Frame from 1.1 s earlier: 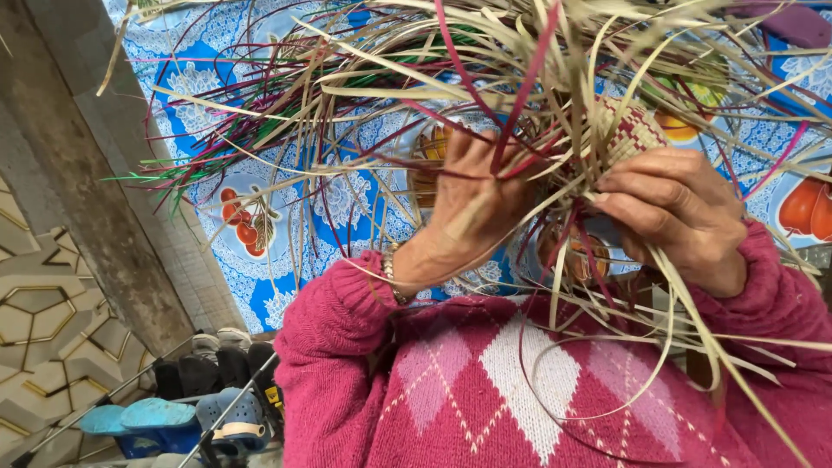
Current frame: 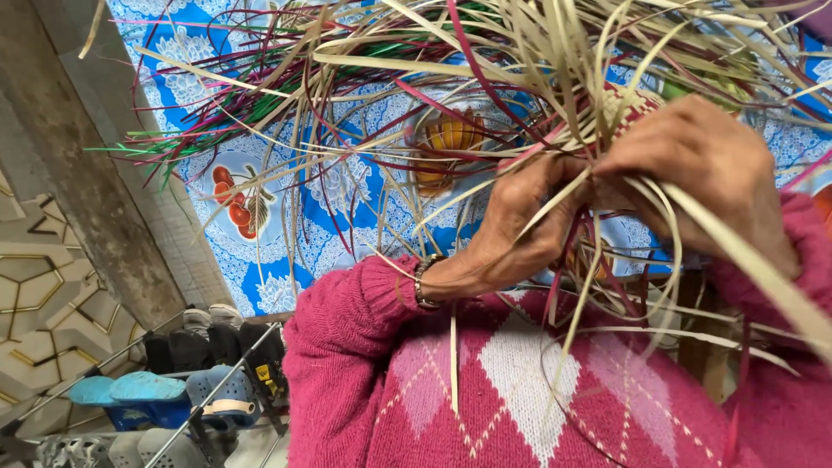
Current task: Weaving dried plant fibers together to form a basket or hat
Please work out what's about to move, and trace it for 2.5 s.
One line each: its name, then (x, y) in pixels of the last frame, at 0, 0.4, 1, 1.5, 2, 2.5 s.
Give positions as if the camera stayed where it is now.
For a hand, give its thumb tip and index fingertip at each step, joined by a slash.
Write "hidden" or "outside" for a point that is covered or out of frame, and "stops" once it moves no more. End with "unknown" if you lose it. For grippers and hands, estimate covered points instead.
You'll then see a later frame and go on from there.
partly woven cream and magenta fiber basket: (624, 124) (621, 166) (634, 189) (627, 195) (619, 203) (609, 200)
left hand: (588, 184)/(595, 179) (583, 172)/(599, 162) (578, 181)/(570, 194) (566, 180)/(580, 176) (579, 188)/(592, 174) (573, 188)/(585, 201)
right hand: (603, 194)/(602, 164) (580, 160)/(582, 147) (567, 138)/(573, 146) (567, 149)/(566, 151) (552, 162)/(565, 158) (576, 190)/(583, 173)

